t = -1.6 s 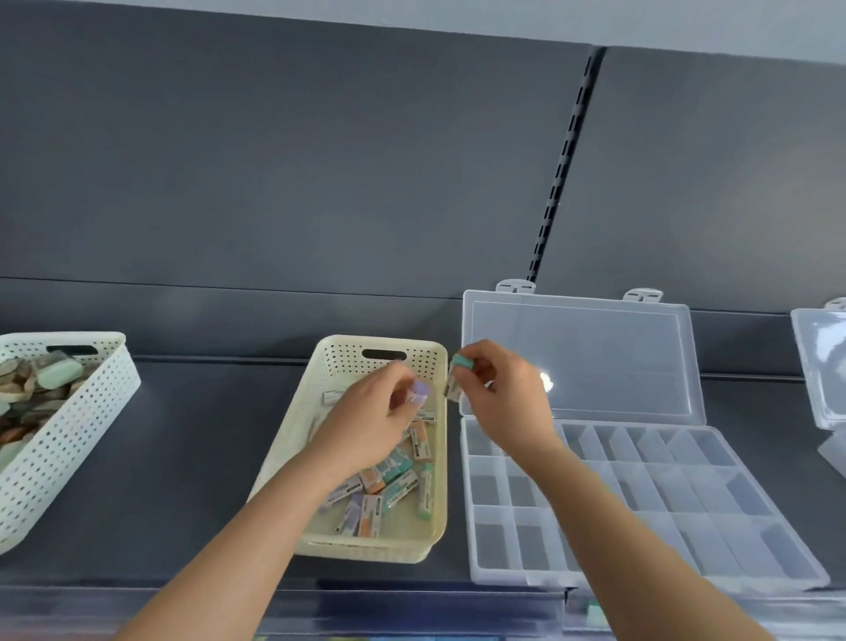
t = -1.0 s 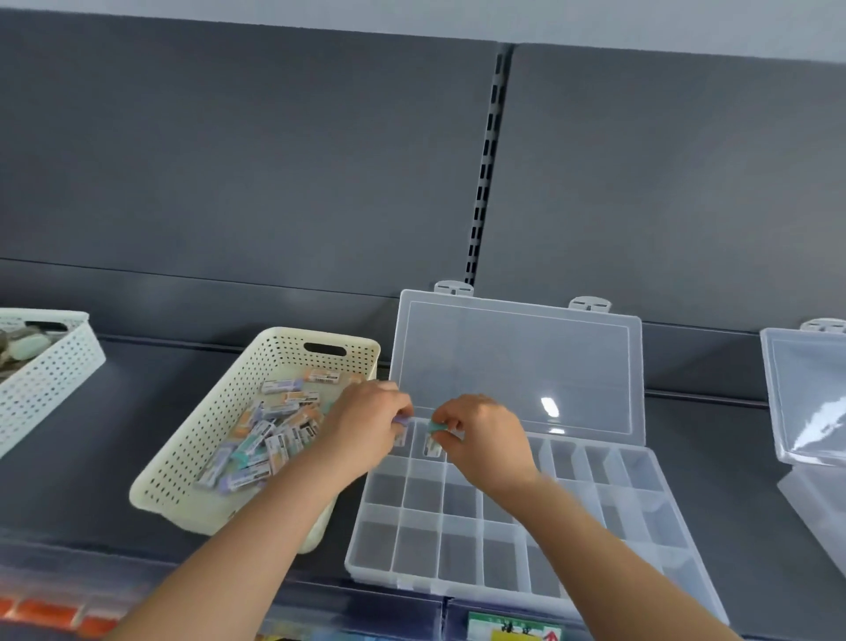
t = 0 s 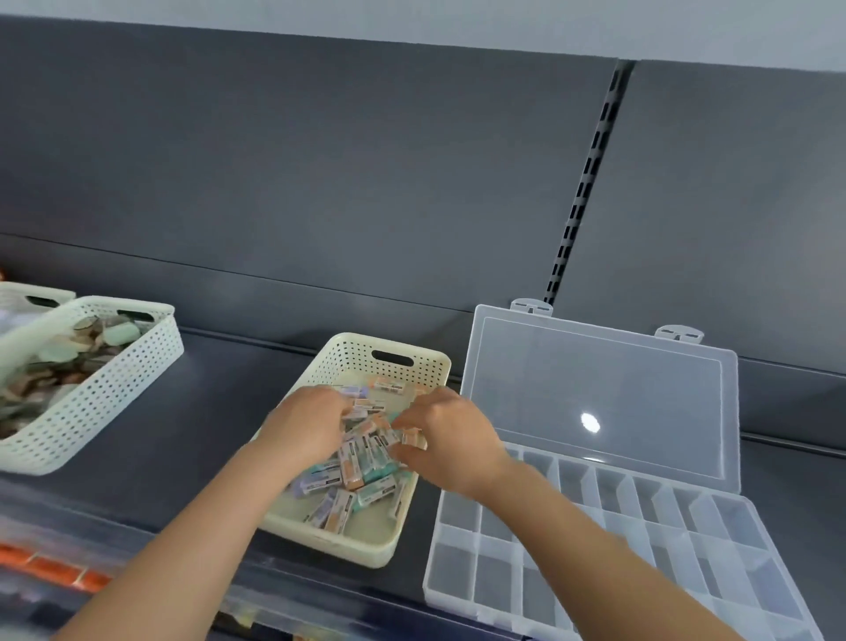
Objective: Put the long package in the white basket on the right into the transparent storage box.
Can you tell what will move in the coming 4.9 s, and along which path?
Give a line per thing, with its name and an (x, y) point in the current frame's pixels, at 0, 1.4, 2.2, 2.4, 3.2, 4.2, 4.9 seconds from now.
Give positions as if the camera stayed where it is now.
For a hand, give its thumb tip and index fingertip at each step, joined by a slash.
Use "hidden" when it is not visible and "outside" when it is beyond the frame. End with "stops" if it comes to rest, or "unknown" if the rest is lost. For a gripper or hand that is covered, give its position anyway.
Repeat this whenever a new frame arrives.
teal-capped long package: hidden (543, 438) (543, 476) stops
teal-capped long package: hidden (578, 427) (575, 484) stops
orange-capped long package: hidden hidden hidden hidden hidden (506, 419) (579, 468)
teal-capped long package: hidden hidden hidden hidden hidden (542, 431) (669, 503)
left hand: (333, 414)/(344, 417) (547, 425)/(561, 417) (558, 460)/(562, 451) (558, 458)/(561, 446) (351, 523)/(332, 500) (495, 412)/(510, 391) (613, 469)/(621, 479)
right hand: (389, 441)/(387, 417) (579, 432)/(587, 416) (574, 469)/(563, 460) (568, 470)/(564, 446) (374, 483)/(389, 476) (534, 428)/(540, 417) (665, 480)/(652, 472)

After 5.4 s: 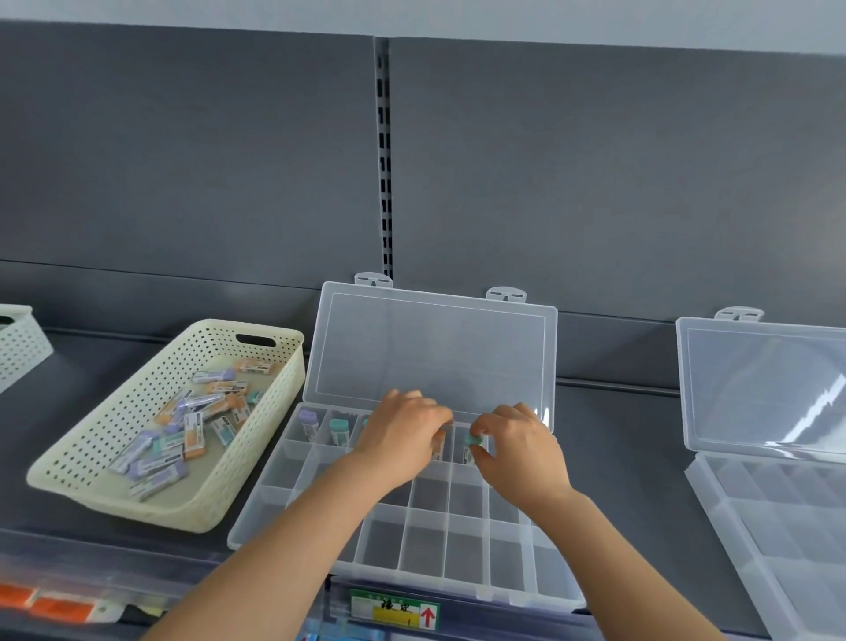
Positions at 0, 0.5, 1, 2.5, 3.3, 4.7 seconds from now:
purple-capped long package: hidden hidden hidden (413, 401) (511, 453) (507, 451)
orange-capped long package: hidden hidden hidden (456, 402) (535, 458) (539, 455)
left hand: (443, 427)/(451, 416) (352, 411)/(364, 400) (181, 469)/(152, 463) (414, 402)/(415, 400) (513, 429)/(515, 435) (170, 432)/(192, 415)
right hand: (475, 436)/(470, 426) (415, 427)/(410, 410) (207, 438)/(207, 422) (456, 395)/(455, 390) (545, 444)/(535, 443) (256, 431)/(254, 403)

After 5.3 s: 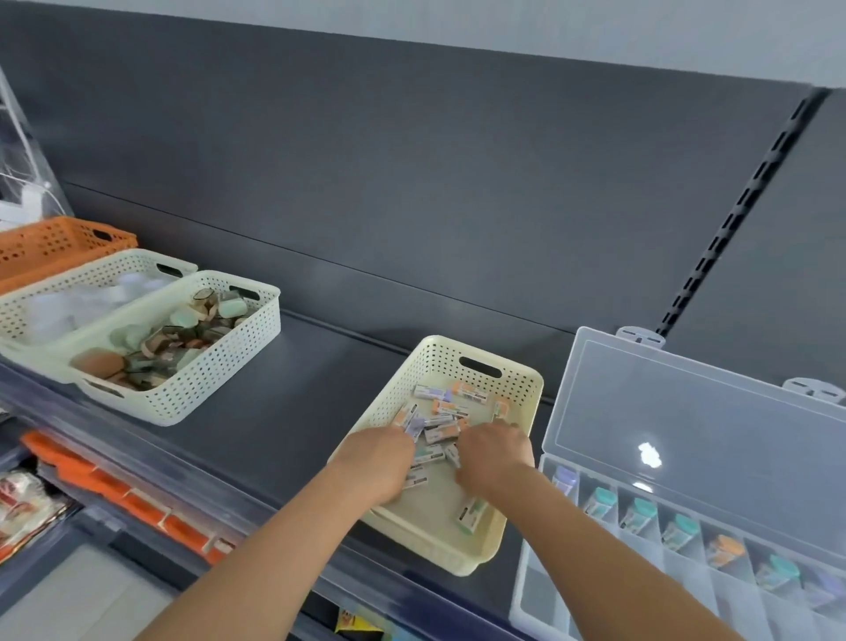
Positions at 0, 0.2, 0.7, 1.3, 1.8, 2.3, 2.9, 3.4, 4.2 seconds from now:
purple-capped long package: hidden hidden (546, 479) (556, 528) stops
teal-capped long package: hidden hidden (584, 474) (594, 550) stops
purple-capped long package: hidden hidden hidden (394, 468) (394, 468) hidden hidden (432, 436) (704, 583)
teal-capped long package: hidden hidden hidden (427, 469) (427, 469) (427, 469) (425, 468) (495, 420) (709, 600)
left hand: (384, 466)/(397, 454) (406, 461)/(414, 458) (559, 470)/(559, 465) (572, 520)/(571, 524) (578, 516)/(575, 500) (386, 451)/(413, 438) (397, 441)/(391, 445) (438, 451)/(450, 434) (695, 559)/(688, 552)
right hand: (469, 462)/(474, 451) (472, 445)/(468, 430) (592, 479)/(601, 467) (595, 540)/(588, 528) (584, 537)/(584, 514) (463, 481)/(462, 460) (447, 464)/(441, 451) (493, 418)/(496, 406) (705, 580)/(698, 563)

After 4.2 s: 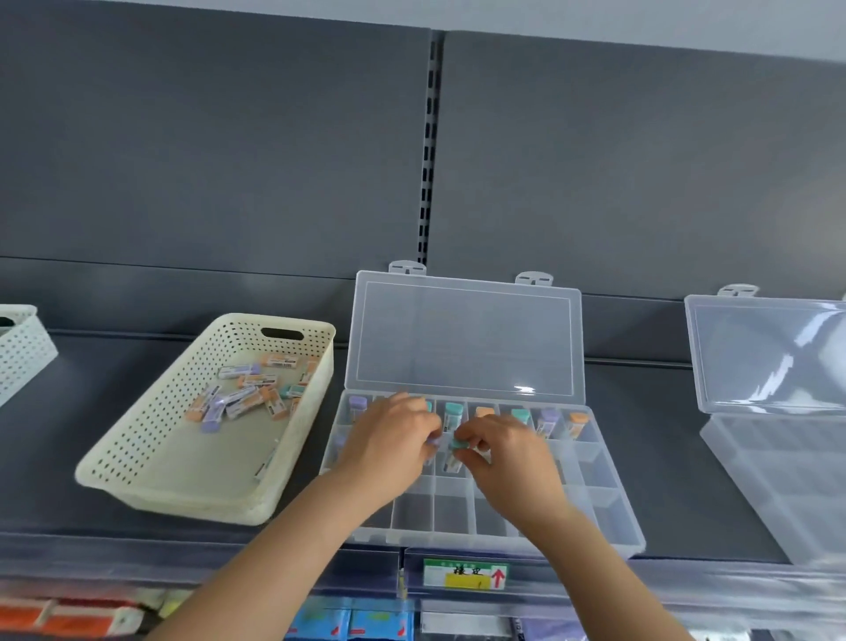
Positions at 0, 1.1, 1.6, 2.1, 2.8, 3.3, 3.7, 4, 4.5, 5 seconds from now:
purple-capped long package: (432, 443) hidden hidden hidden (415, 457) stops
purple-capped long package: hidden hidden hidden hidden (321, 380) (497, 445) (495, 457) (486, 460) stops
orange-capped long package: hidden hidden hidden hidden (367, 386) (533, 447) (525, 463) (523, 464) (527, 458) (532, 464)
left hand: (444, 430)/(445, 428) (289, 377)/(292, 371) (243, 402)/(252, 394) (224, 405)/(249, 388) (322, 377)/(322, 373) (503, 432)/(505, 429) (499, 442)/(501, 442) (494, 445)/(494, 438) (490, 441)/(483, 422) (282, 407)/(291, 400)
right hand: (456, 444)/(453, 433) (335, 393)/(332, 379) (283, 399)/(283, 390) (273, 407)/(273, 387) (364, 383)/(369, 379) (535, 437)/(537, 433) (526, 448)/(521, 441) (521, 453)/(517, 440) (517, 450)/(514, 428) (357, 415)/(355, 396)

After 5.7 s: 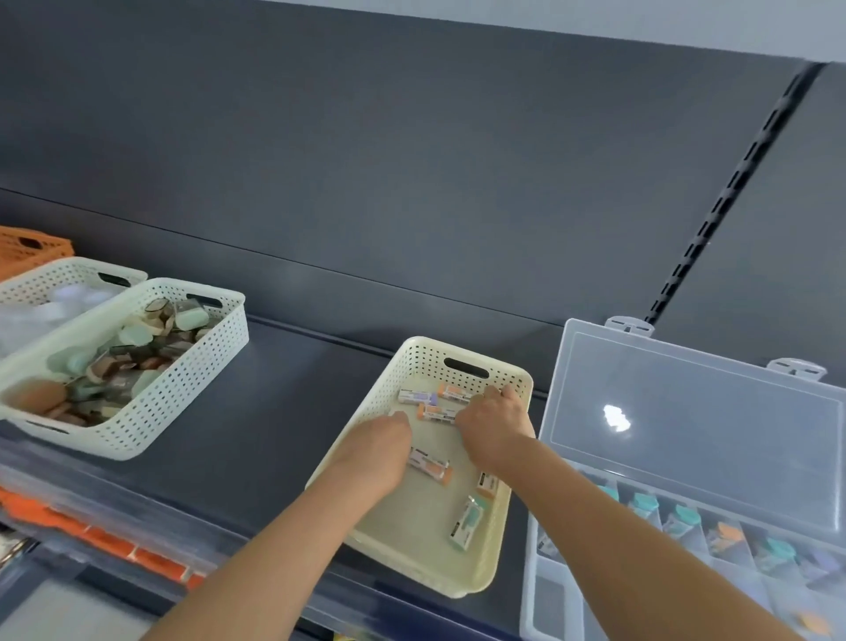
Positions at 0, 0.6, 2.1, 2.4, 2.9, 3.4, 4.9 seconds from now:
purple-capped long package: hidden (464, 418) outside outside hidden hidden outside
teal-capped long package: hidden (503, 421) outside outside stops
orange-capped long package: hidden hidden (440, 455) (440, 455) (440, 455) hidden (565, 513)
orange-capped long package: (428, 464) (428, 464) (428, 464) (428, 464) (428, 464) (428, 464) (608, 568)
left hand: (380, 445)/(395, 436) (453, 414)/(469, 405) outside outside (697, 539)/(674, 501) (424, 464)/(436, 439) (572, 485)/(564, 517)
right hand: (479, 430)/(473, 425) (512, 420)/(508, 408) outside outside (777, 558)/(754, 512) (518, 474)/(511, 439) (621, 550)/(613, 538)

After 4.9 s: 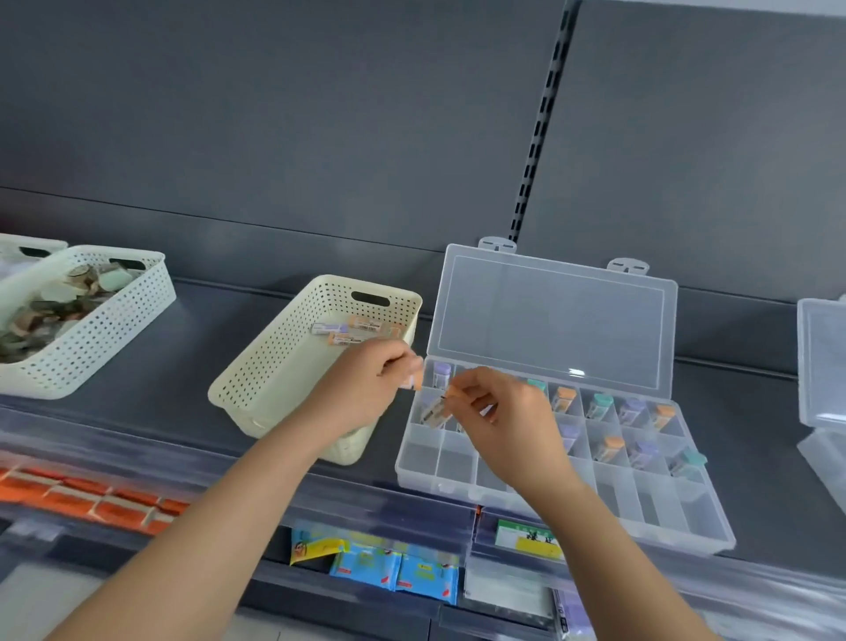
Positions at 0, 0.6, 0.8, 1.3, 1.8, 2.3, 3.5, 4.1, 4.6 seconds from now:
orange-capped long package: (416, 378) (436, 397) (439, 399) (443, 394) (430, 439) (427, 460) hidden (422, 462) (422, 462)
orange-capped long package: (440, 407) (452, 423) (445, 427) (455, 420) (458, 446) (456, 465) hidden (455, 464) (455, 464)
orange-capped long package: (345, 340) (345, 340) (345, 340) (345, 340) (345, 340) (345, 340) (352, 342) (351, 344) (464, 384)
teal-capped long package: hidden hidden hidden (357, 409) (357, 409) (357, 409) (356, 420) (359, 354) (504, 407)
left hand: (417, 354)/(414, 380) (441, 394)/(457, 385) (434, 386)/(460, 364) (451, 402)/(471, 389) (435, 419)/(443, 421) (428, 439)/(433, 445) (321, 338)/(345, 333) (335, 335)/(342, 335) (473, 389)/(480, 374)
right hand: (452, 396)/(449, 389) (459, 410)/(455, 403) (453, 412)/(452, 404) (464, 404)/(463, 398) (460, 429)/(458, 425) (454, 446)/(449, 445) (367, 411)/(368, 384) (357, 356)/(357, 342) (508, 407)/(509, 390)

